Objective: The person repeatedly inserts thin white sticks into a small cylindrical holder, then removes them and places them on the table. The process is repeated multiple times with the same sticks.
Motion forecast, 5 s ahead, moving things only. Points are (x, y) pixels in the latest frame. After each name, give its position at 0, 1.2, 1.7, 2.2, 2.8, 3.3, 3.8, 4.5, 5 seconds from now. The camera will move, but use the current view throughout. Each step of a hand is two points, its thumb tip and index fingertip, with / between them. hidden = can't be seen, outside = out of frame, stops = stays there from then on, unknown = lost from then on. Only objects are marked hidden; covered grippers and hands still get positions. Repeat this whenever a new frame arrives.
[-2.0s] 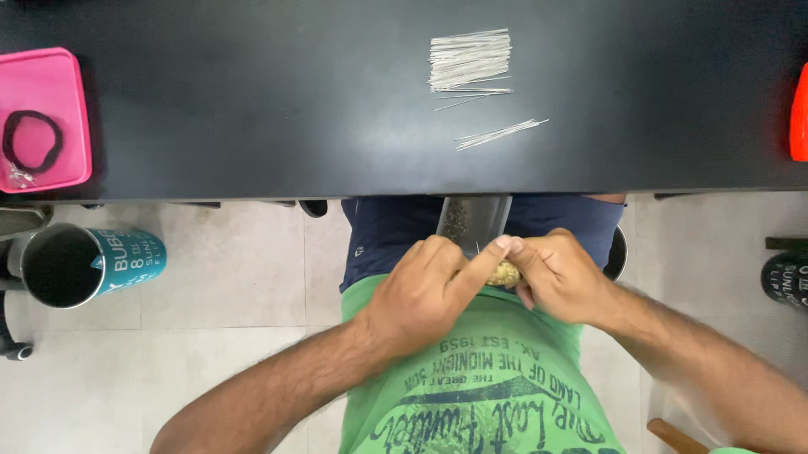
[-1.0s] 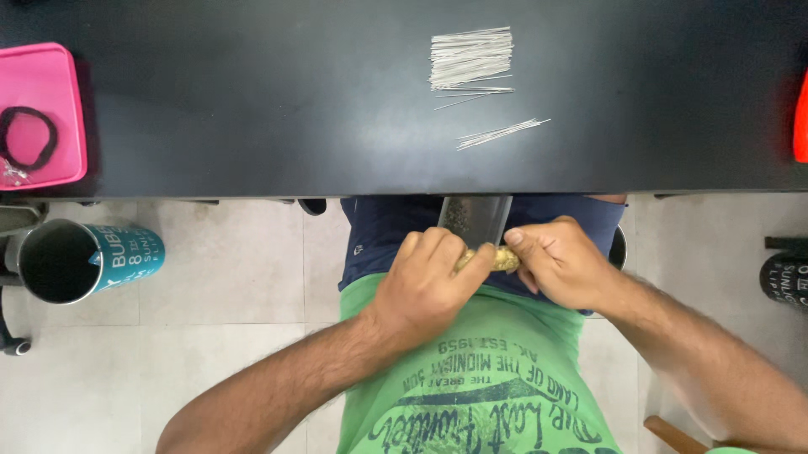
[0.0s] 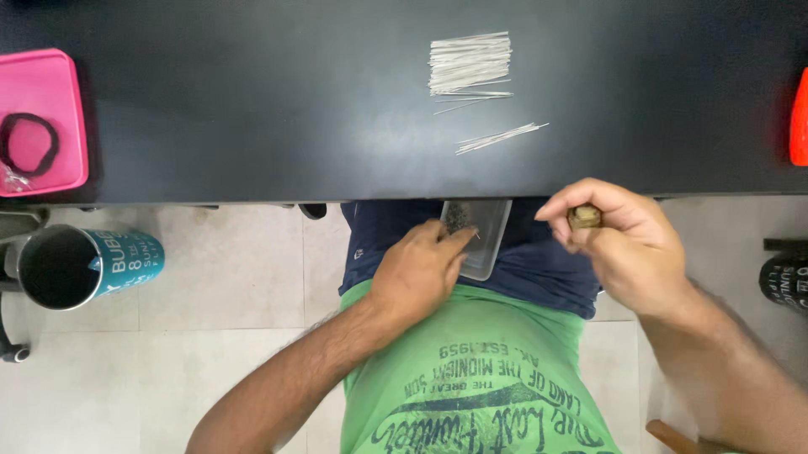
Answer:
yellowish cylindrical holder with metal pin: (449, 247) (446, 303) (446, 294) (446, 271) (465, 285) (464, 272) stops
yellowish cylindrical twisting cap: (585, 217) hidden (547, 276) (527, 269) (508, 291) (500, 274) (495, 267) (504, 270) (502, 276)
thin white stick: hidden (501, 278) (485, 285) (482, 247) (485, 308) hidden hidden hidden hidden
left hand: (459, 258)/(472, 227) (460, 322)/(478, 292) (464, 309)/(479, 284) (461, 283)/(470, 256) (480, 296)/(482, 267) (461, 268)/(480, 255) (465, 260)/(477, 247) (470, 264)/(502, 234) (467, 261)/(501, 245)
right hand: (583, 240)/(545, 217) (522, 287)/(501, 286) (501, 281)/(498, 270) (522, 294)/(537, 270) (498, 310)/(523, 288) (497, 287)/(498, 266) (498, 279)/(502, 261) (501, 245)/(516, 288) (494, 247)/(500, 300)

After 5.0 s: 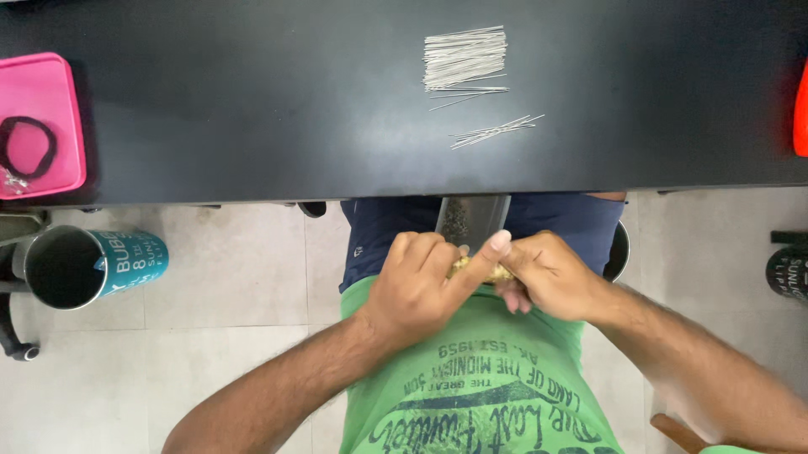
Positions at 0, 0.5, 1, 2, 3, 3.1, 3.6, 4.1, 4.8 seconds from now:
yellowish cylindrical holder with metal pin: (461, 264) (461, 254) (443, 262) (442, 295) (457, 281) (459, 281) hidden hidden hidden
yellowish cylindrical twisting cap: (501, 271) (563, 232) (536, 130) hidden (497, 287) (503, 288) (500, 273) (494, 259) (493, 257)
thin white stick: hidden hidden hidden (482, 286) (481, 288) (480, 303) hidden hidden hidden
left hand: (465, 257)/(498, 240) (469, 260)/(472, 243) (468, 267)/(470, 241) (458, 311)/(474, 287) (474, 296)/(487, 268) (470, 298)/(483, 271) (464, 268)/(481, 256) (464, 256)/(475, 245) (453, 246)/(482, 217)
right hand: (493, 242)/(499, 295) (569, 244)/(537, 211) (507, 129)/(508, 126) (507, 282)/(502, 282) (524, 302)/(513, 300) (501, 317)/(514, 283) (489, 311)/(492, 234) (475, 301)/(478, 227) (501, 243)/(507, 273)

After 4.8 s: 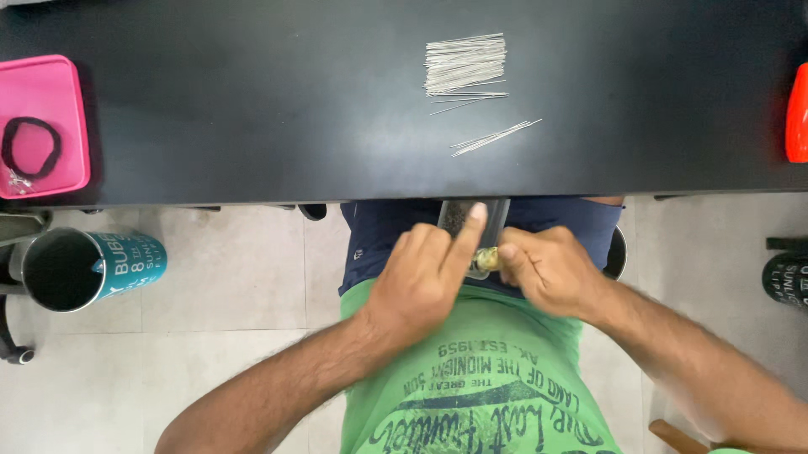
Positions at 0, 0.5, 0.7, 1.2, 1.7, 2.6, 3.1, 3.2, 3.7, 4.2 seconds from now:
yellowish cylindrical holder with metal pin: hidden (461, 259) (464, 266) (451, 266) (439, 266) (440, 300) (442, 294) (438, 283) (444, 268) (460, 278)
yellowish cylindrical twisting cap: (492, 259) (499, 264) (490, 260) (575, 213) (537, 130) (534, 218) (533, 273) (545, 234) (519, 263) (503, 288)
thin white stick: hidden hidden hidden hidden (490, 137) (481, 296) (482, 288) (480, 263) (481, 245) (483, 310)
left hand: (454, 247)/(482, 218) (461, 253)/(500, 233) (456, 256)/(482, 224) (454, 252)/(459, 222) (464, 275)/(466, 244) (453, 320)/(473, 286) (459, 310)/(477, 290) (454, 296)/(466, 272) (464, 280)/(472, 255) (478, 294)/(479, 264)
right hand: (500, 244)/(506, 274) (495, 240)/(509, 286) (491, 254)/(493, 260) (569, 230)/(541, 206) (510, 129)/(514, 126) (499, 283)/(506, 283) (503, 281)/(498, 279) (508, 268)/(494, 218) (516, 287)/(531, 261) (502, 308)/(517, 284)

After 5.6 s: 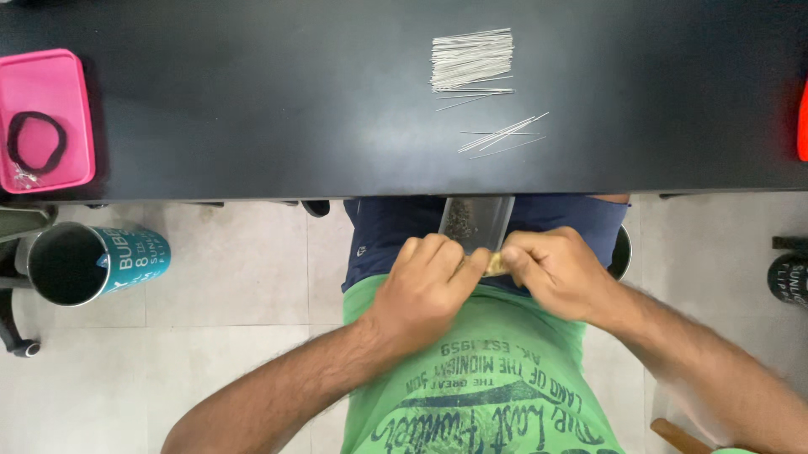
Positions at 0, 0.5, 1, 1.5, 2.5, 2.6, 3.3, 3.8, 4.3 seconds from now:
yellowish cylindrical holder with metal pin: hidden hidden (466, 270) (452, 246) (437, 299) (443, 305) (437, 275) (447, 271) (467, 285)
yellowish cylindrical twisting cap: (500, 262) (498, 264) (495, 261) (579, 219) (563, 264) (561, 259) (551, 224) (519, 271) (510, 294)
thin white stick: hidden hidden hidden hidden (493, 291) (491, 305) (476, 255) (480, 248) (485, 309)
left hand: (467, 262)/(486, 256) (466, 256)/(484, 252) (462, 258)/(482, 226) (461, 255)/(475, 222) (454, 313)/(464, 286) (456, 328)/(476, 297) (458, 287)/(463, 262) (469, 282)/(476, 260) (473, 300)/(485, 279)
right hand: (504, 247)/(515, 278) (503, 241)/(511, 279) (498, 252)/(501, 259) (575, 237)/(540, 219) (516, 276)/(516, 270) (512, 291)/(513, 289) (543, 237)/(518, 215) (515, 294)/(538, 257) (501, 330)/(532, 290)

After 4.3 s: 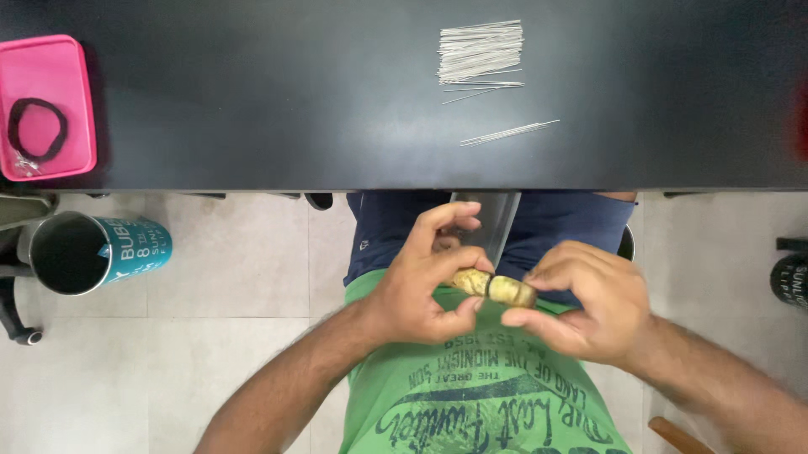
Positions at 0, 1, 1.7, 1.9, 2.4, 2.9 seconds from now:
yellowish cylindrical holder with metal pin: (470, 281) hidden hidden hidden (471, 268) (451, 251)
yellowish cylindrical twisting cap: (513, 291) (499, 260) (506, 265) (504, 260) (506, 257) (580, 217)
left hand: (475, 297)/(488, 276) (468, 256)/(480, 246) (473, 258)/(503, 233) (471, 256)/(489, 248) (479, 262)/(490, 220) (466, 257)/(470, 221)
right hand: (503, 328)/(536, 287) (488, 291)/(495, 238) (508, 246)/(511, 281) (502, 250)/(497, 257) (504, 259)/(508, 248) (546, 218)/(532, 213)

